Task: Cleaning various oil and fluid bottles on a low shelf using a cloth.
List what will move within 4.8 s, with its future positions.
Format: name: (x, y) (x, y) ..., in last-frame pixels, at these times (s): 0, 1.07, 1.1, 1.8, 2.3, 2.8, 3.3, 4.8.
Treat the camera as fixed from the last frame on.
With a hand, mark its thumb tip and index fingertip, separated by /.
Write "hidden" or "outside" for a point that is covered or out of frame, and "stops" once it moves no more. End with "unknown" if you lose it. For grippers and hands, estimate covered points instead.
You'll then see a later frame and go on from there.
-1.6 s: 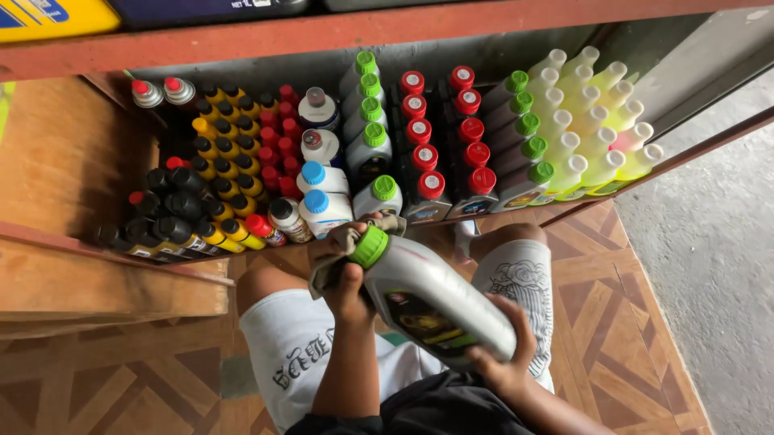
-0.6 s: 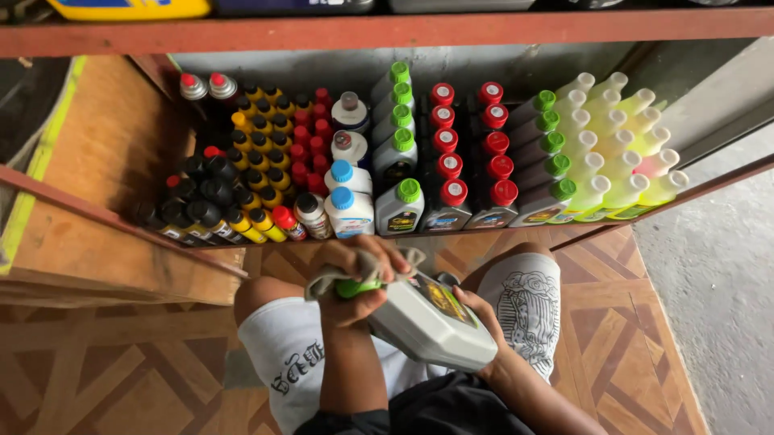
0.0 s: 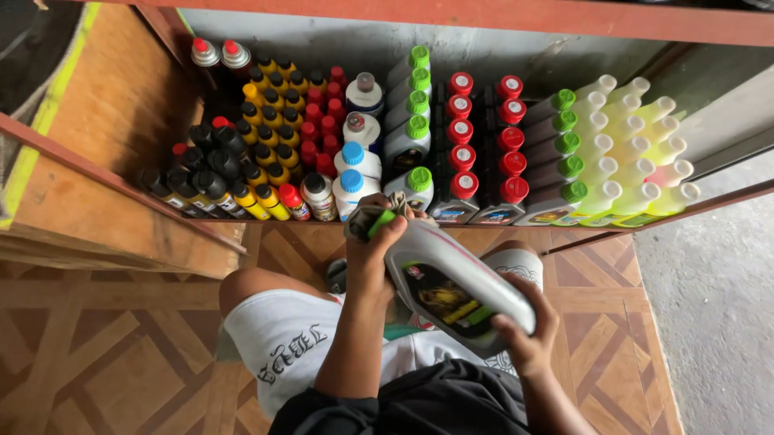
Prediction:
grey Havoline oil bottle with green cap: (455, 288) (448, 275) (447, 279) (460, 336) (446, 327) (438, 323) (443, 322) (430, 330)
grey-brown cleaning cloth: (375, 215) (355, 215) (352, 219) (402, 233) (399, 229) (413, 224) (402, 224) (406, 237)
left hand: (398, 217)/(388, 204) (380, 204)/(370, 202) (377, 203)/(365, 202) (411, 262)/(401, 234) (412, 235)/(406, 219) (413, 231)/(411, 211) (420, 229)/(410, 209) (412, 255)/(412, 223)
right hand: (496, 318)/(508, 275) (463, 335)/(500, 282) (462, 336)/(494, 278) (514, 374)/(462, 351) (484, 362)/(457, 308) (471, 369)/(448, 306) (480, 356)/(441, 309) (463, 370)/(436, 312)

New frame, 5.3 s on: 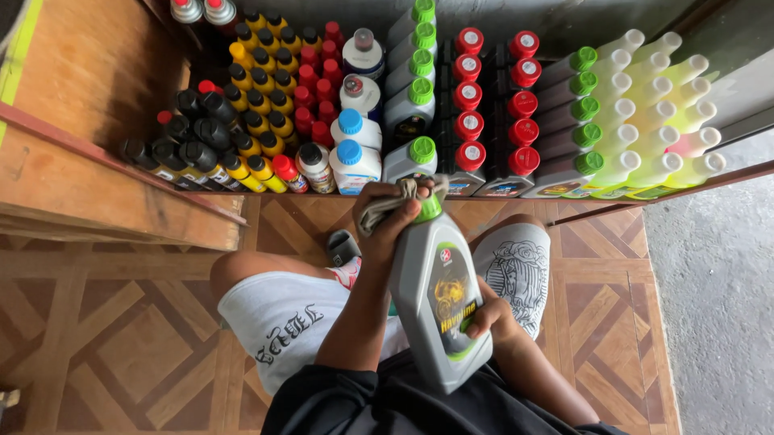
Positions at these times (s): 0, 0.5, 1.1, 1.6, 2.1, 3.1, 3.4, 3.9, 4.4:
grey Havoline oil bottle with green cap: (441, 296) (435, 289) (440, 272) (509, 210) (536, 228) (594, 213) (539, 214) (463, 270) (479, 262)
grey-brown cleaning cloth: (394, 203) (420, 198) (414, 183) (481, 224) (488, 248) (508, 256) (492, 251) (431, 227) (496, 236)
left hand: (414, 210)/(401, 195) (407, 206)/(425, 184) (432, 221)/(429, 175) (478, 259)/(498, 203) (505, 282)/(514, 235) (512, 312)/(531, 244) (470, 293)/(510, 236) (424, 240)/(437, 206) (504, 276)/(527, 237)
right hand: (482, 333)/(440, 282) (474, 315)/(432, 278) (470, 304)/(450, 255) (530, 236)/(505, 214) (538, 271)/(521, 228) (594, 250)/(574, 216) (589, 261)/(554, 216) (507, 281)/(472, 262) (497, 273)/(470, 249)

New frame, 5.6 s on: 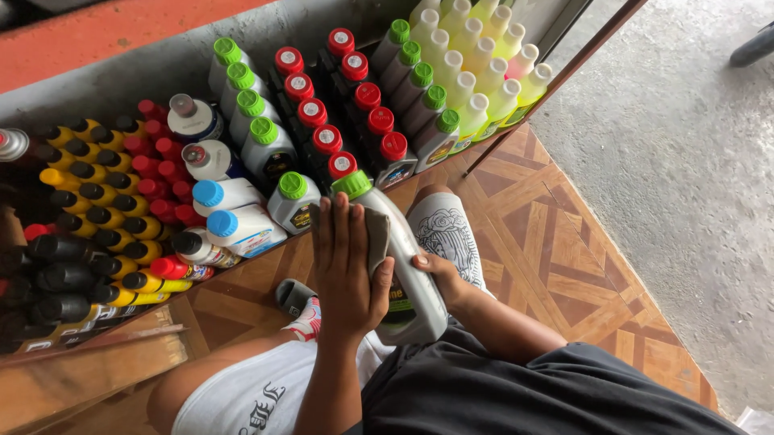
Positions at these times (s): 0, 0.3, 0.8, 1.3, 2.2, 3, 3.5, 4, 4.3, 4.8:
grey Havoline oil bottle with green cap: (397, 266) (421, 197) (408, 230) (387, 226) (350, 261) (353, 225) (362, 257) (375, 234) (345, 272) (284, 203)
grey-brown cleaning cloth: (369, 236) (426, 292) (377, 240) (357, 250) (310, 256) (366, 275) (337, 259) (331, 292) (301, 296) (286, 242)
left hand: (385, 257)/(353, 206) (436, 295)/(450, 255) (397, 252)/(388, 204) (402, 273)/(377, 213) (333, 251)/(284, 225) (407, 294)/(369, 250) (381, 271)/(344, 233) (378, 312)/(320, 253) (293, 320)/(313, 275) (268, 255)/(281, 234)
right hand: (419, 258)/(385, 256) (476, 191)/(425, 191) (434, 217)/(410, 202) (391, 236)/(398, 191) (376, 272)/(369, 209) (394, 244)/(397, 213) (400, 251)/(385, 222) (419, 242)/(413, 220) (376, 266)/(392, 187) (330, 210)/(328, 151)

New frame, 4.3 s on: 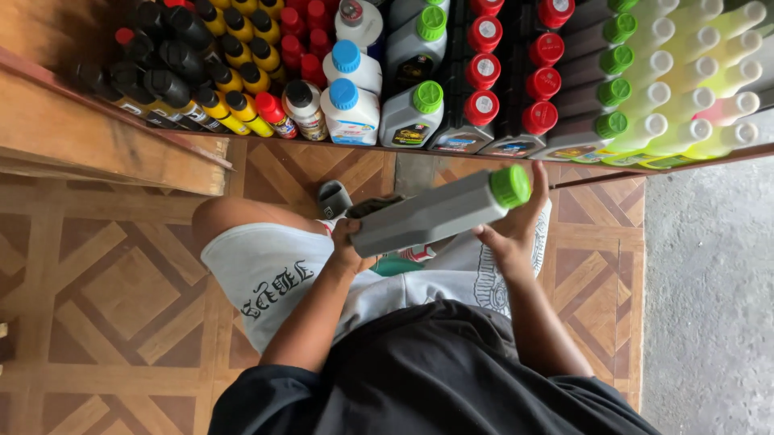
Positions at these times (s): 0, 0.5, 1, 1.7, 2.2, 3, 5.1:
grey Havoline oil bottle with green cap: (435, 214) (451, 114) (443, 49) (419, 76) stops
grey Havoline oil bottle with green cap: (416, 52) (416, 52) (416, 52) (416, 52) (414, 43) (409, 17) (418, 226)
grey-brown cleaning cloth: (373, 209) (387, 152) (388, 155) (390, 149) (394, 152) (393, 153) (380, 217)
left hand: (355, 226)/(391, 197) (366, 154)/(387, 141) (389, 150)/(398, 141) (401, 150)/(404, 142) (407, 159)/(408, 152) (402, 159)/(406, 148) (400, 234)/(417, 207)
right hand: (473, 227)/(535, 163) (468, 148)/(516, 88) (453, 70)/(481, 8) (436, 83)/(434, 42) (423, 28)/outside (436, 4)/outside outside

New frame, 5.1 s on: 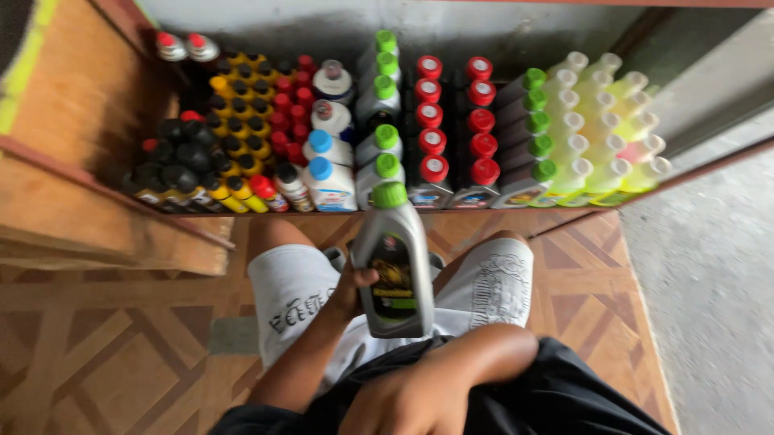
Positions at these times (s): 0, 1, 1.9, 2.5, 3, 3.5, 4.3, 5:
grey Havoline oil bottle with green cap: (392, 266) (407, 284) (390, 267) (394, 256) (387, 246) (393, 252) (389, 255) (394, 269)
grey-brown cleaning cloth: (356, 257) (358, 226) (338, 222) (338, 214) (332, 207) (327, 220) (334, 216) (352, 227)
left hand: (372, 270)/(388, 248) (371, 245)/(369, 225) (349, 217)/(350, 218) (349, 221)/(347, 210) (342, 211)/(342, 203) (345, 219)/(335, 210) (342, 215)/(349, 208) (363, 221)/(368, 222)
right hand: outside (447, 281)/(423, 292) (425, 265)/(410, 268) (426, 245)/(390, 263) (430, 265)/(407, 258) (436, 266)/(413, 263) (421, 281)/(416, 252) (418, 283)/(399, 262)

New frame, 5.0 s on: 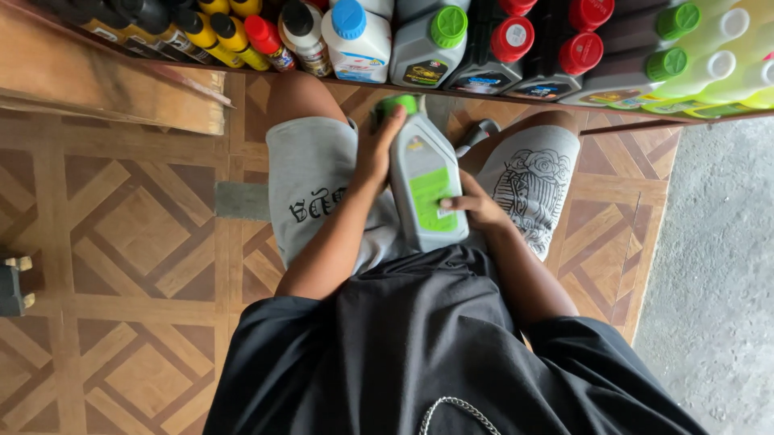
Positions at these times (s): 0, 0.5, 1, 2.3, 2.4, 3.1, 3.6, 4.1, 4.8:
grey Havoline oil bottle with green cap: (426, 179) (497, 157) (476, 191) (497, 156) (495, 159) (499, 156) (471, 150) (468, 163) (477, 167)
grey-brown cleaning cloth: (380, 117) (479, 197) (475, 151) (466, 186) (462, 197) (468, 174) (437, 193) (466, 110) (491, 124)
left hand: (396, 112)/(401, 110) (484, 239)/(507, 212) (479, 188)/(496, 147) (483, 206)/(455, 157) (477, 216)/(448, 165) (481, 182)/(457, 147) (448, 195)/(443, 169) (488, 128)/(451, 72) (512, 148)/(487, 80)
right hand: (454, 201)/(432, 168) (532, 163)/(487, 145) (494, 188)/(456, 169) (538, 163)/(497, 141) (539, 162)/(495, 144) (537, 165)/(494, 145) (517, 155)/(466, 144) (494, 165)/(449, 159) (486, 160)/(458, 150)

